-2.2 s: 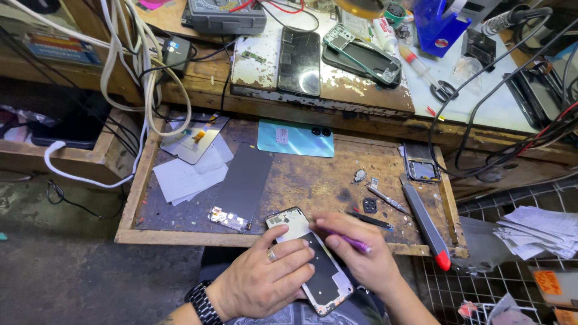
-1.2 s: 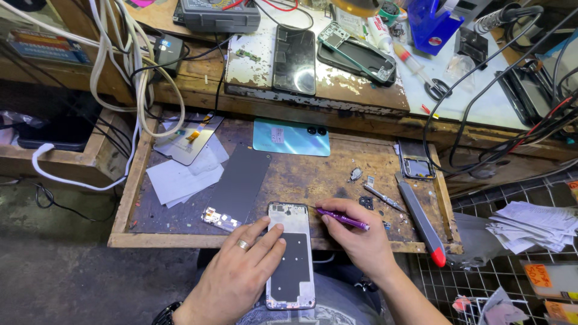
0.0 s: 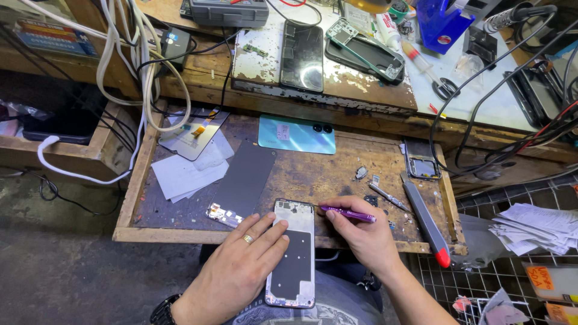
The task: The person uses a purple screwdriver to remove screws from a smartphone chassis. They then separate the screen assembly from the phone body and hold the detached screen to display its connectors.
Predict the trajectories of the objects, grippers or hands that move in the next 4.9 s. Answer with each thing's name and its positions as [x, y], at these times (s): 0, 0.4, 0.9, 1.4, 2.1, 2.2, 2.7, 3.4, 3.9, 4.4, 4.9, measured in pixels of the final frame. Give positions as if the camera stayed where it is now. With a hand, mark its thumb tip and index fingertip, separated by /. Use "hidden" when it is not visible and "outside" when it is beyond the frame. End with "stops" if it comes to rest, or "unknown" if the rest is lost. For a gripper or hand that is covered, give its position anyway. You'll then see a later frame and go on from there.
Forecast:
purple screwdriver: [347, 214] [346, 213] [342, 212] [343, 215] [337, 210] [335, 209] [335, 205] [333, 207] [327, 207] [329, 209] [336, 208]
right hand: [330, 214]/[324, 205] [329, 212]/[323, 205] [324, 212]/[320, 204] [324, 213]/[318, 204] [317, 210]/[313, 202] [317, 209]/[313, 202] [318, 208]/[311, 199] [313, 208]/[306, 200] [314, 211]/[308, 204] [311, 211]/[305, 204] [318, 210]/[312, 203]

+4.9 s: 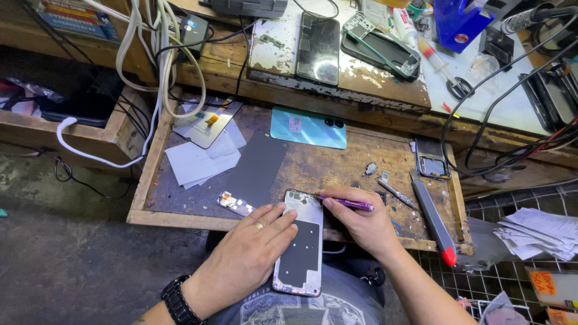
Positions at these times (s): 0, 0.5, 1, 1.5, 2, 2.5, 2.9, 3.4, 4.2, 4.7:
smartphone chassis: [300, 243] [301, 244] [301, 243] [300, 242] [299, 241] [306, 257] [305, 229] stops
purple screwdriver: [346, 203] [343, 203] [337, 195] [347, 194] [332, 199] [360, 204] [381, 236] [392, 247] [378, 251] [381, 244]
left hand: [279, 249]/[292, 228] [278, 250]/[292, 228] [280, 250]/[293, 229] [278, 249]/[292, 227] [277, 249]/[290, 227] [283, 245]/[304, 212] [298, 268]/[302, 220] [288, 254]/[301, 226] stops
right hand: [328, 204]/[322, 197] [324, 202]/[318, 195] [319, 198]/[313, 191] [327, 192]/[323, 181] [312, 190]/[311, 182] [340, 209]/[332, 195] [357, 234]/[361, 215] [373, 237]/[372, 219] [360, 242]/[359, 230] [364, 240]/[355, 227]

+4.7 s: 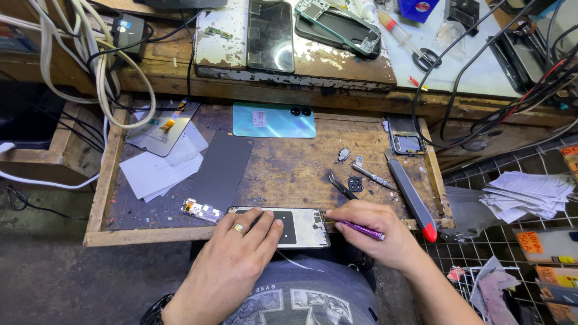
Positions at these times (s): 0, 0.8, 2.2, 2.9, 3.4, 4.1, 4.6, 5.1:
purple screwdriver: [357, 228] [350, 222] [360, 220] [354, 220] [347, 217] [332, 214] [311, 213] [314, 213]
right hand: [340, 226]/[330, 214] [335, 224]/[321, 213] [346, 226]/[330, 214] [335, 223]/[321, 213] [332, 222]/[318, 212] [314, 221]/[299, 213] [298, 220]/[285, 209] [293, 219]/[281, 208]

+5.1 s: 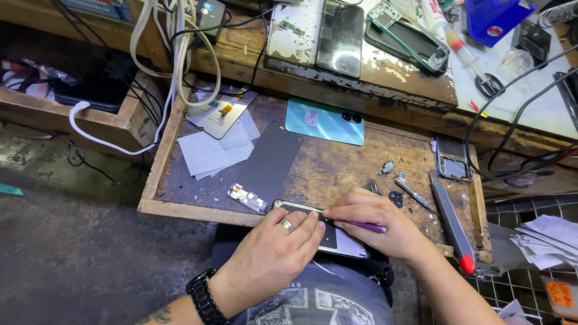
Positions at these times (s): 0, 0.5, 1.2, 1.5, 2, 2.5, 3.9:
smartphone chassis: [319, 229] [317, 229] [316, 229] [315, 229] [316, 230] [317, 228] [330, 189]
purple screwdriver: [358, 224] [336, 217] [315, 208] [310, 208] [326, 204] [336, 221] [447, 246]
left hand: [304, 251]/[318, 224] [305, 250]/[313, 225] [303, 248]/[309, 229] [301, 250]/[308, 229] [300, 251]/[309, 231] [302, 250]/[311, 229] [325, 178]/[349, 171]
right hand: [335, 226]/[325, 212] [325, 223]/[313, 210] [313, 216]/[301, 205] [309, 219]/[298, 207] [314, 209]/[305, 199] [316, 222]/[302, 205] [358, 212]/[357, 193]

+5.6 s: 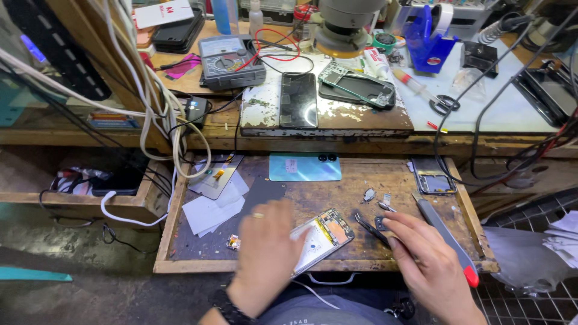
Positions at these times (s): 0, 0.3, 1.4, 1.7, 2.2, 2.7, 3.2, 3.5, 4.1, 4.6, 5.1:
purple screwdriver: [397, 219] [410, 237] stops
black screen panel with flex connector: [257, 209] [257, 213] [255, 160] [286, 158] [303, 157] [301, 155] [301, 156] [302, 157] [308, 161] [316, 158] [315, 159]
left hand: [309, 232]/[288, 211] [274, 231]/[251, 203] [248, 167]/[245, 150] [276, 168]/[276, 156] [297, 186]/[291, 146] [293, 181]/[290, 154] [293, 181]/[292, 158] [291, 177]/[293, 161] [294, 181]/[299, 168] [307, 204]/[306, 165] [307, 203]/[307, 165]
right hand: [393, 242]/[389, 222] [384, 251]/[380, 231] [325, 310]/[309, 284] [320, 203]/[317, 183] [326, 194]/[321, 180] [330, 192]/[328, 177] [329, 193]/[328, 178] [329, 194]/[327, 179] [325, 196]/[323, 177] [330, 191]/[328, 179] [329, 192]/[328, 179]

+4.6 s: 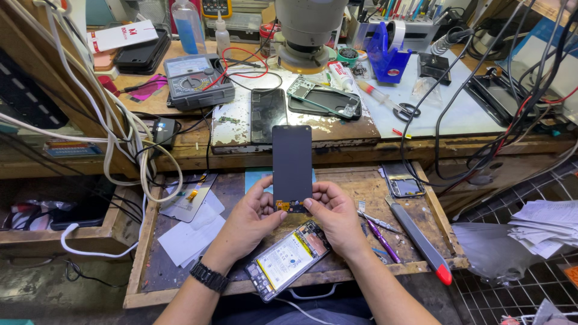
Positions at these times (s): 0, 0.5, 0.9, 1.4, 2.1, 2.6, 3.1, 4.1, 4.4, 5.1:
left hand: [286, 215]/[282, 177] [286, 214]/[284, 176] [285, 214]/[287, 180] [284, 216]/[283, 179] [284, 214]/[283, 182] [279, 207]/[284, 186] [276, 203]/[283, 186] [278, 203]/[282, 189] [275, 204]/[281, 188] [279, 205]/[281, 192]

